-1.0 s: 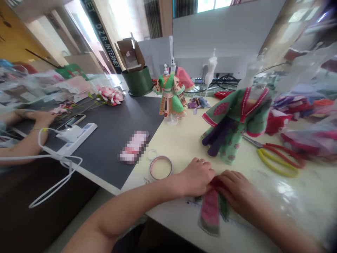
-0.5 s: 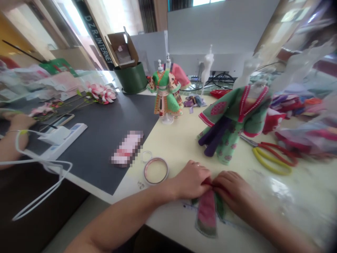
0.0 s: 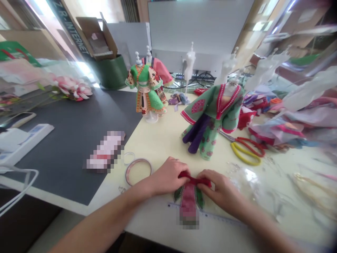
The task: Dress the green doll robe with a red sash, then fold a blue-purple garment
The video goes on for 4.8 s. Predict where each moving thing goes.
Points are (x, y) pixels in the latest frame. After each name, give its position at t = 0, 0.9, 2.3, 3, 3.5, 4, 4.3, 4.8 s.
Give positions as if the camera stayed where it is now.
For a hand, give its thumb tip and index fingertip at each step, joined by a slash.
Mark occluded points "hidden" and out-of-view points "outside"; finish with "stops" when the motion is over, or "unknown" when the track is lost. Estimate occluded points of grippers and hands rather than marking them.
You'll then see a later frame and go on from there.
red sash with pink and green hanging panels: (189, 196) (190, 194) (192, 197) (195, 191) (202, 167) (212, 141) (213, 135) (215, 129)
left hand: (188, 177)/(191, 181) (185, 179)/(182, 182) (189, 178)/(186, 183) (190, 178)/(190, 180) (196, 160)/(196, 161) (203, 131)/(205, 132) (204, 128)/(206, 129) (204, 121)/(206, 122)
right hand: (201, 183)/(199, 185) (198, 183)/(199, 187) (199, 181)/(200, 186) (206, 179)/(203, 182) (220, 167)/(216, 173) (231, 140)/(224, 137) (231, 134)/(223, 130) (235, 127)/(231, 120)

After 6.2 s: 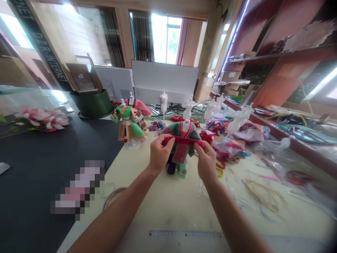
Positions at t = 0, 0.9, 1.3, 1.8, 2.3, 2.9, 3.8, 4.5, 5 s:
left hand: (174, 138)/(174, 137) (175, 136)/(175, 136) (174, 136)/(174, 136) (174, 135)/(173, 135) (174, 134)/(174, 134) (174, 134)/(173, 135) (174, 134)/(173, 135) (178, 133)/(177, 134) (180, 134)/(180, 134)
right hand: (196, 142)/(195, 145) (196, 141)/(195, 144) (195, 141)/(194, 144) (194, 140)/(194, 143) (193, 138)/(192, 139) (192, 138)/(191, 140) (192, 138)/(191, 139) (190, 137)/(188, 136) (189, 136)/(188, 136)

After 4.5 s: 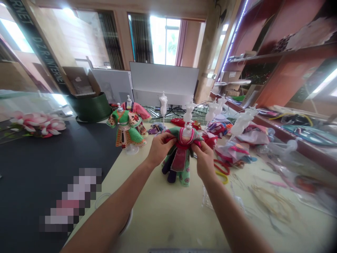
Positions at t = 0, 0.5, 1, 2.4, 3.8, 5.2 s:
left hand: (178, 139)/(177, 140) (181, 140)/(181, 140) (181, 141)/(182, 140) (178, 143)/(178, 144) (180, 140)/(180, 138) (185, 143)/(187, 137)

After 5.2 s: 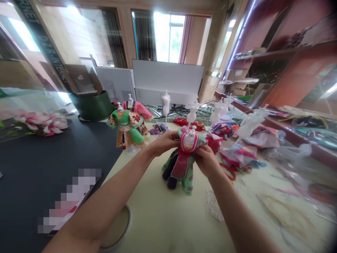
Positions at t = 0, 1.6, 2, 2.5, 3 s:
red sash with pink and green hanging panels: (182, 162) (178, 159) (174, 162) stops
green and pink doll robe on a mini mannequin: (185, 155) (183, 158) (183, 162) (185, 164) (186, 166)
left hand: (189, 147)/(191, 140) (179, 158)/(172, 145) (186, 160)/(171, 140) (188, 161)/(180, 142) (188, 161)/(183, 149)

